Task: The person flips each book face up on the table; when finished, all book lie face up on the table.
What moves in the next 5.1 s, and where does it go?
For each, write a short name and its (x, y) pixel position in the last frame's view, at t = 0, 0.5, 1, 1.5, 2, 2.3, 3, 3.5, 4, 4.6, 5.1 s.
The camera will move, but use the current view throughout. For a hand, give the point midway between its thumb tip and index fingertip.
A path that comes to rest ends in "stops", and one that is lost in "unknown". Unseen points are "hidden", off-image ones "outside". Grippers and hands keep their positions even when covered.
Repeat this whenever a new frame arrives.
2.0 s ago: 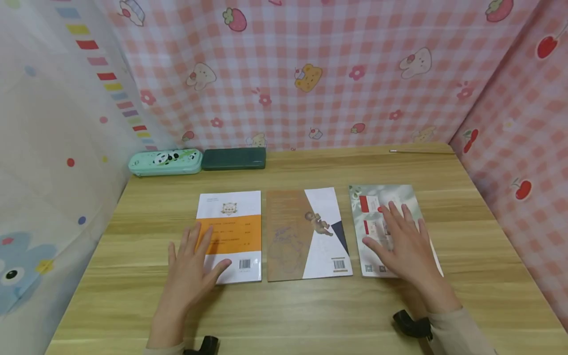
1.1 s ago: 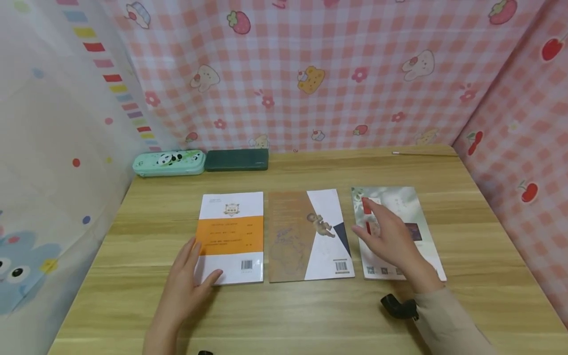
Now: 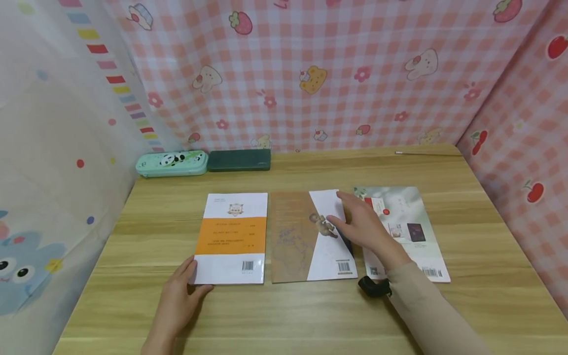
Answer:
orange and white JINGDIAN book: (233, 238) (233, 238) (233, 238) (233, 238) (233, 238) (233, 238) (233, 238) (231, 237) (230, 236) (225, 235) (221, 233)
right hand: (329, 203) (313, 199) (302, 196) (292, 196) (282, 196) (277, 196) (265, 198) (263, 195) (260, 193) (252, 189) (248, 183)

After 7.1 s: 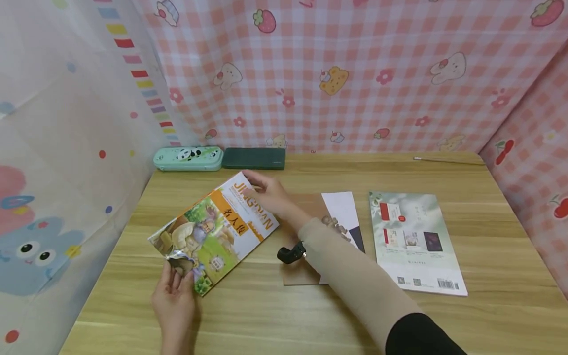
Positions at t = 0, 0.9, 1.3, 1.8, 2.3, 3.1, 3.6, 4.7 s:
orange and white JINGDIAN book: (216, 231) (222, 243) (224, 243) (224, 244) (227, 239) (233, 238) stops
left hand: (184, 260) (181, 257) (168, 249) (179, 234) (189, 240) (209, 254) (209, 255) (248, 244)
right hand: (244, 179) (235, 191) (245, 204) (257, 219) (262, 217) (263, 204) (262, 207) (280, 200)

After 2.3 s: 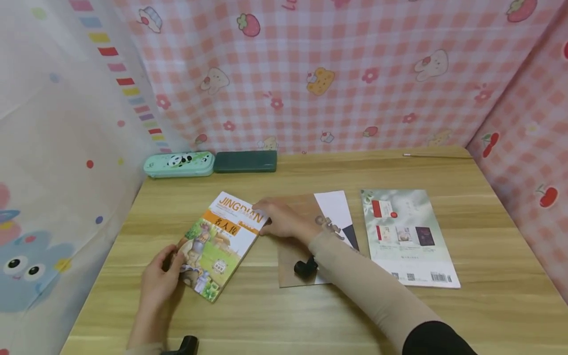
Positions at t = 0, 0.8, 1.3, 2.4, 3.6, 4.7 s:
left hand: (182, 246) (203, 258) (202, 260) (241, 247) (287, 262) (290, 262)
right hand: (255, 219) (256, 207) (254, 210) (272, 202) (321, 191) (342, 194)

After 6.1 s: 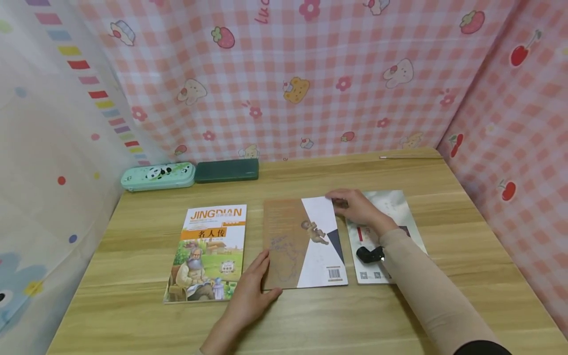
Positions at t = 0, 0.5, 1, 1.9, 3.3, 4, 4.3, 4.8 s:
brown and white Da Vinci book: (303, 242) (302, 241) (301, 241) (297, 234) (290, 218) (285, 226) (282, 228) (288, 236)
right hand: (325, 203) (325, 203) (326, 203) (325, 193) (326, 168) (313, 176) (306, 182) (304, 188)

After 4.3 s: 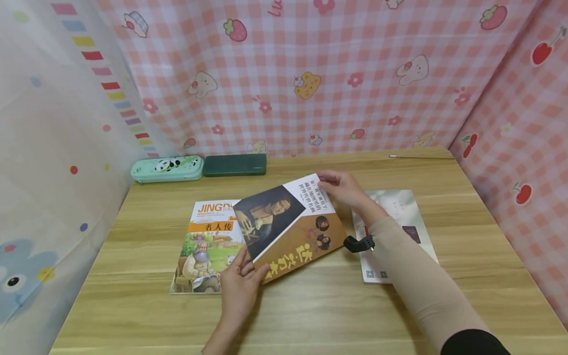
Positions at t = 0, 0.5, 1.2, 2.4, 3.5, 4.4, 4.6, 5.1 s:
brown and white Da Vinci book: (289, 225) (295, 233) (300, 236) (296, 233) (300, 232) stops
left hand: (257, 251) (260, 249) (258, 225) (259, 221) (282, 254) (280, 255) stops
right hand: (314, 179) (312, 185) (325, 201) (334, 222) (328, 206) (319, 205) stops

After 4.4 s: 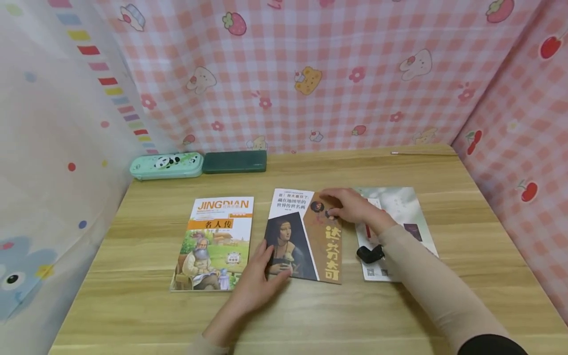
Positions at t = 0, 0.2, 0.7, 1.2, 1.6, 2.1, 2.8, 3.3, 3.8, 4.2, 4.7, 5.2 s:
left hand: (280, 253) (277, 252) (276, 252) (279, 251) (280, 248) (307, 241) (337, 247) (352, 251) (364, 255) (370, 259) stops
right hand: (320, 202) (320, 200) (320, 198) (321, 197) (322, 196) (343, 191) (369, 193) (382, 193) (390, 193) (394, 193) (402, 193) (406, 194)

